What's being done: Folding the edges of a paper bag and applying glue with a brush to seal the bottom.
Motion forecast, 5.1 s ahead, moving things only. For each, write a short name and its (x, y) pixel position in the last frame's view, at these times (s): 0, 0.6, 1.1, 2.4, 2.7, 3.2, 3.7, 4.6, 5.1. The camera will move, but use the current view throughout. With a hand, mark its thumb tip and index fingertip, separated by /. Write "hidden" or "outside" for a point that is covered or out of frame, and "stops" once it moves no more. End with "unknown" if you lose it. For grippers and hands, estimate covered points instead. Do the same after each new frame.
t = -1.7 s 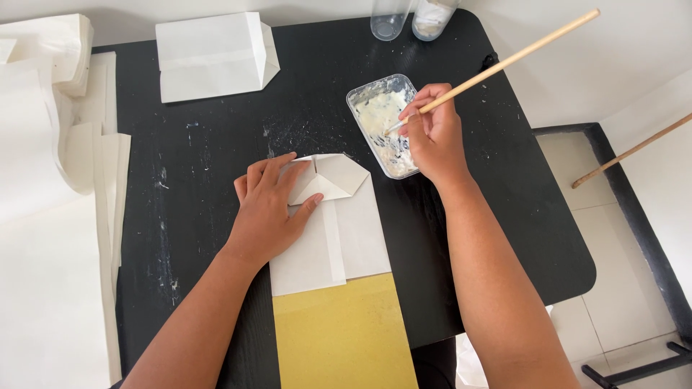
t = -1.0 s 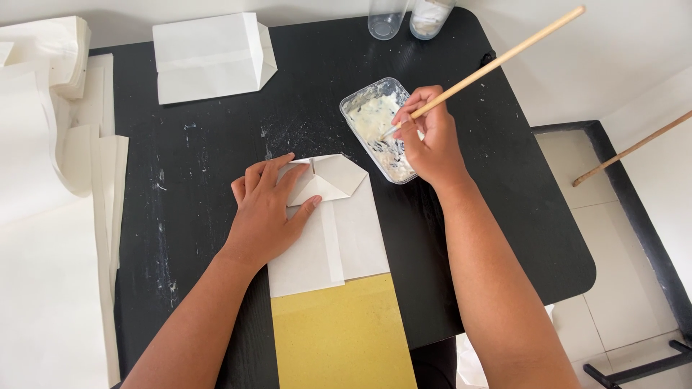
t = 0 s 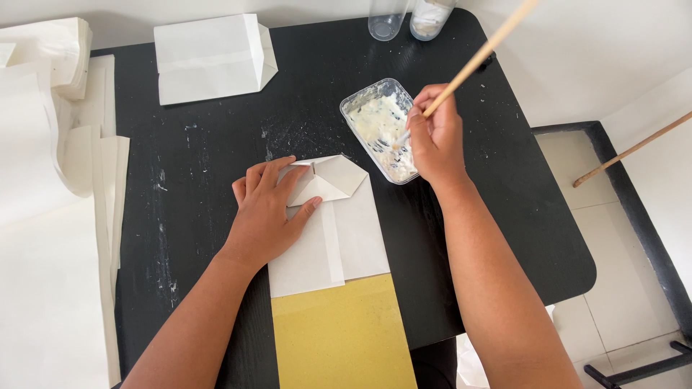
long wooden glue brush: (467, 70) (433, 115) (417, 103) (388, 122) (402, 119) (394, 140) (406, 131) (423, 120) (398, 123)
white paper bag: (327, 226) (334, 247) stops
yellow cardboard template: (337, 314) (349, 336) (348, 339) stops
left hand: (318, 199)/(306, 169) (324, 202)/(312, 184) (360, 236)/(343, 189) (375, 269)/(347, 192) stops
right hand: (415, 111)/(417, 102) (373, 121)/(378, 122) (339, 145)/(351, 138) (312, 167)/(320, 162) (322, 160)/(329, 156) (319, 170)/(323, 162) (329, 159)/(335, 155) (338, 147)/(346, 142) (323, 157)/(331, 153)

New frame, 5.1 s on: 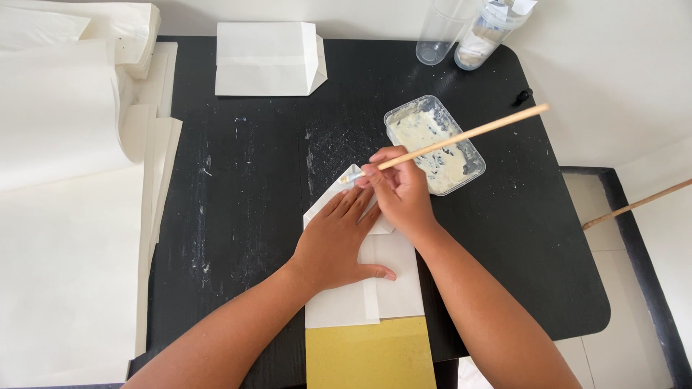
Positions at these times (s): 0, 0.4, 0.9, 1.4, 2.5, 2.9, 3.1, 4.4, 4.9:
long wooden glue brush: (444, 143) (458, 142) (466, 155) (461, 162) (457, 164) (458, 162) (467, 150) (467, 161) (468, 147)
left hand: (402, 282)/(385, 201) (400, 281)/(387, 206) (394, 276)/(378, 200) (395, 276)/(378, 200) (395, 276)/(378, 200) (396, 276)/(377, 200) (396, 276)/(372, 197) (392, 271)/(368, 196) (393, 270)/(369, 195)
right hand: (367, 165)/(375, 161) (376, 161)/(381, 155) (382, 159)/(386, 153) (380, 161)/(383, 154) (380, 173)/(384, 169) (381, 177)/(386, 172) (392, 180)/(393, 178) (383, 158)/(386, 157) (387, 165)/(393, 165)

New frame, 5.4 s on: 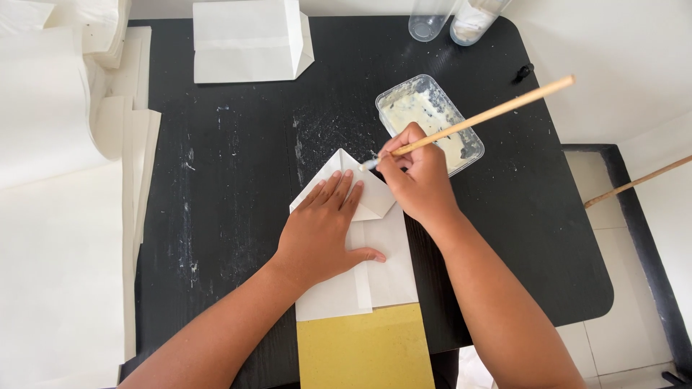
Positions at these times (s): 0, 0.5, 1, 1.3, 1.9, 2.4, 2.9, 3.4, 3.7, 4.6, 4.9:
long wooden glue brush: (466, 123) (522, 156) (446, 145) (442, 146) (429, 144) stops
white paper bag: (353, 240) (353, 241) (351, 241) (352, 237) (346, 230) (343, 230) (343, 235) (336, 260) (337, 260) (340, 246) (342, 247)
yellow cardboard template: (361, 336) (360, 336) (358, 335) (358, 331) (358, 323) (352, 326) (353, 335) (368, 351) (370, 349) (363, 338) (365, 338)
left hand: (389, 260)/(359, 186) (386, 258)/(360, 186) (385, 259)/(361, 186) (387, 251)/(361, 183) (336, 202)/(291, 150) (341, 200)/(296, 150) (337, 193)/(315, 138) (323, 190)/(322, 159) (322, 190)/(321, 156) (331, 195)/(327, 146) (333, 206)/(317, 142)
right hand: (385, 157)/(389, 155) (434, 112)/(423, 111) (461, 129)/(430, 105) (427, 134)/(429, 104) (346, 203)/(335, 173) (335, 202)/(360, 157) (344, 185)/(370, 145) (328, 208)/(351, 171) (326, 217)/(352, 176) (329, 208)/(366, 159) (335, 198)/(371, 157)

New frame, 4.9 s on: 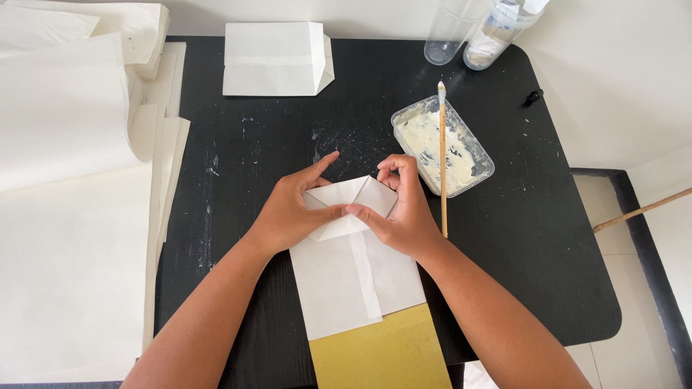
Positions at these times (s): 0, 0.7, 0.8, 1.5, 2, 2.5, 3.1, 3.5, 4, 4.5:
long wooden glue brush: (443, 161) (443, 161) (443, 161) (447, 164) (454, 158) (476, 158) stops
clear plastic glue tray: (442, 146) (442, 146) (442, 146) (441, 146) (443, 143) (472, 147) stops
white paper bag: (356, 254) (354, 249) (352, 245) (333, 229) stops
yellow cardboard template: (375, 344) (361, 342) (357, 337) (342, 324) stops
left hand: (349, 214)/(337, 153) (320, 178)/(296, 128) (318, 174)/(293, 131) (324, 185)/(302, 140) (325, 186)/(300, 140) (324, 187)/(301, 141) (324, 190)/(305, 143) (327, 189)/(308, 137) (318, 175)/(318, 154) (326, 192)/(321, 159)
right hand: (351, 207)/(387, 169) (364, 185)/(383, 164) (366, 182)/(385, 163) (412, 169)/(441, 130) (420, 176)/(452, 132) (452, 155)/(474, 139) (457, 152)/(485, 127) (348, 215)/(342, 173) (347, 219)/(337, 187) (348, 209)/(342, 179)

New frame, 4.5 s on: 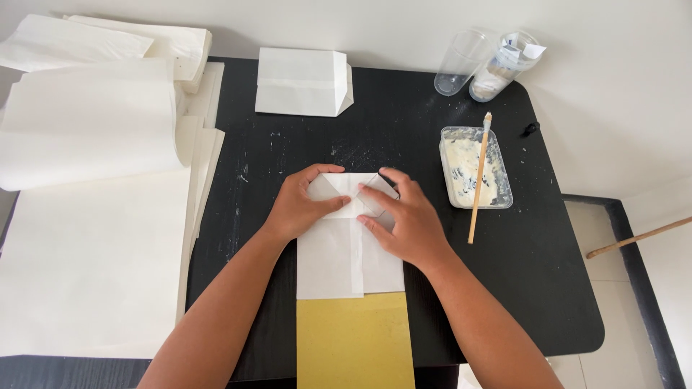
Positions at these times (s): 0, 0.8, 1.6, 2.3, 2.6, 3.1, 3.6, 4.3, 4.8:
white paper bag: (350, 236) (352, 231) (351, 229) (350, 226) (354, 230) (360, 228) (370, 249) (391, 234) (402, 180)
yellow cardboard template: (354, 318) (357, 313) (357, 311) (358, 307) (359, 312) (364, 309) (373, 329) (367, 317) (323, 222)
left hand: (346, 201)/(343, 172) (327, 176)/(337, 168) (334, 181)/(331, 159) (337, 178)/(332, 160) (349, 195)/(341, 164) (354, 229)/(344, 151) (359, 207)/(356, 178) (371, 233)/(376, 196) (314, 177)/(313, 180)
right hand: (364, 217)/(360, 190) (361, 219)/(358, 186) (362, 217)/(359, 184) (361, 211)/(361, 172) (365, 213)/(354, 191) (371, 209)/(360, 192) (372, 205)/(375, 205) (413, 187)/(433, 170) (475, 157)/(471, 162)

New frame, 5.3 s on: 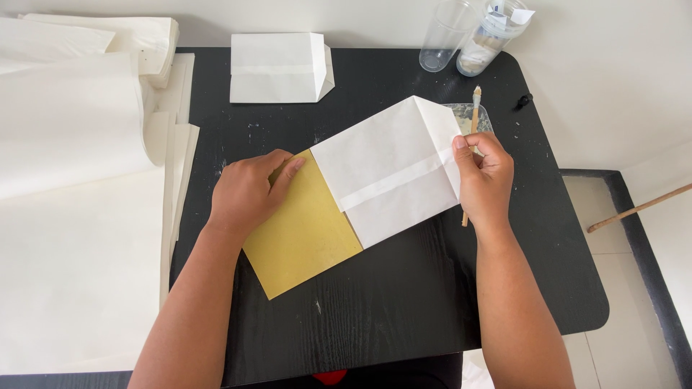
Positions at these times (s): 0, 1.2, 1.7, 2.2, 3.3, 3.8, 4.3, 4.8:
white paper bag: (391, 171) (517, 116) (341, 142) (284, 138) (281, 67) stops
yellow cardboard template: (308, 216) (304, 208) (304, 240) (315, 211) (338, 223) stops
left hand: (296, 162)/(293, 171) (265, 167)/(256, 184) (342, 201)/(367, 172) (278, 167)/(311, 148) (335, 95)/(326, 68) (326, 99)/(327, 73) (328, 94)/(327, 74) (325, 85)/(329, 76)
right hand: (461, 139)/(452, 152) (594, 142)/(609, 127) (404, 190)/(398, 162) (352, 209)/(365, 171) (365, 206)/(361, 176) (371, 206)/(359, 178) stops

